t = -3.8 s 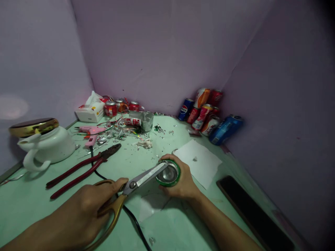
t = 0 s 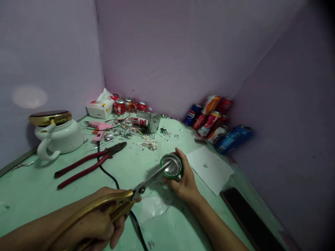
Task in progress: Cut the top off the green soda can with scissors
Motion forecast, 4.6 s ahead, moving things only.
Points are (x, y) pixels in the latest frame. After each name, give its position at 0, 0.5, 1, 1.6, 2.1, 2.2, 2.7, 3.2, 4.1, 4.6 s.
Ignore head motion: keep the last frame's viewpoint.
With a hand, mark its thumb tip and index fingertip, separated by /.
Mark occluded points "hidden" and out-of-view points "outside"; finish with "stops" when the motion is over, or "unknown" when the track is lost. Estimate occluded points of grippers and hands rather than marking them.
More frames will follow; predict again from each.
green soda can: (171, 167) (172, 171) (173, 172) (172, 173) (174, 175) (175, 175) (176, 176) (176, 178) (179, 170) (173, 173)
right hand: (163, 177)/(174, 149) (162, 175)/(173, 159) (163, 177)/(175, 161) (162, 176)/(175, 160) (164, 178)/(177, 164) (164, 178)/(178, 164) (165, 179)/(179, 165) (164, 183)/(180, 166) (166, 174)/(183, 158) (161, 179)/(175, 159)

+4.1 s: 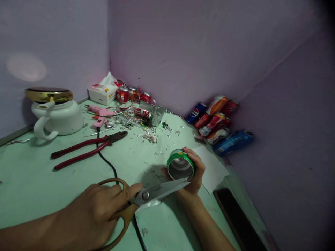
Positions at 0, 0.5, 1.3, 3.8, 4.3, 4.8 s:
green soda can: (181, 165) (174, 168) (181, 166) (177, 162) stops
gold-handled scissors: (134, 203) (127, 201) (134, 205) (138, 206) stops
left hand: (117, 209)/(144, 188) (102, 244)/(138, 222) (126, 226)/(140, 218) (134, 237)/(145, 202) unknown
right hand: (166, 168)/(186, 154) (161, 172)/(177, 154) (164, 169)/(186, 153) (165, 162)/(182, 149) (165, 165)/(180, 150) (167, 161)/(180, 148)

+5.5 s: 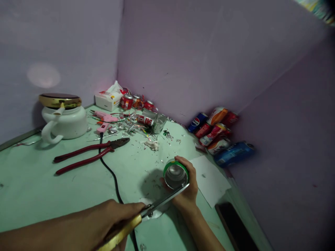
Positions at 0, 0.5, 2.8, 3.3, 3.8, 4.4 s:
left hand: (131, 249)/(136, 246) (131, 239)/(137, 244) unknown
right hand: (164, 175)/(177, 161) (168, 173)/(186, 162) (170, 177)/(182, 161) (166, 181)/(180, 161) (167, 176)/(181, 159) (166, 172)/(186, 159)

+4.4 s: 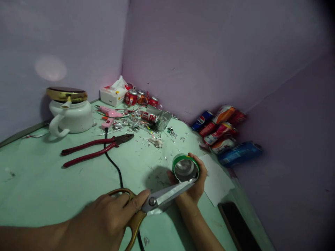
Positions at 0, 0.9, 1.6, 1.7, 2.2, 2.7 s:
green soda can: (186, 169) (184, 165) (186, 165) (184, 163) (181, 165) (181, 164)
gold-handled scissors: (142, 211) hidden (141, 199) (143, 193) (139, 196) (142, 193)

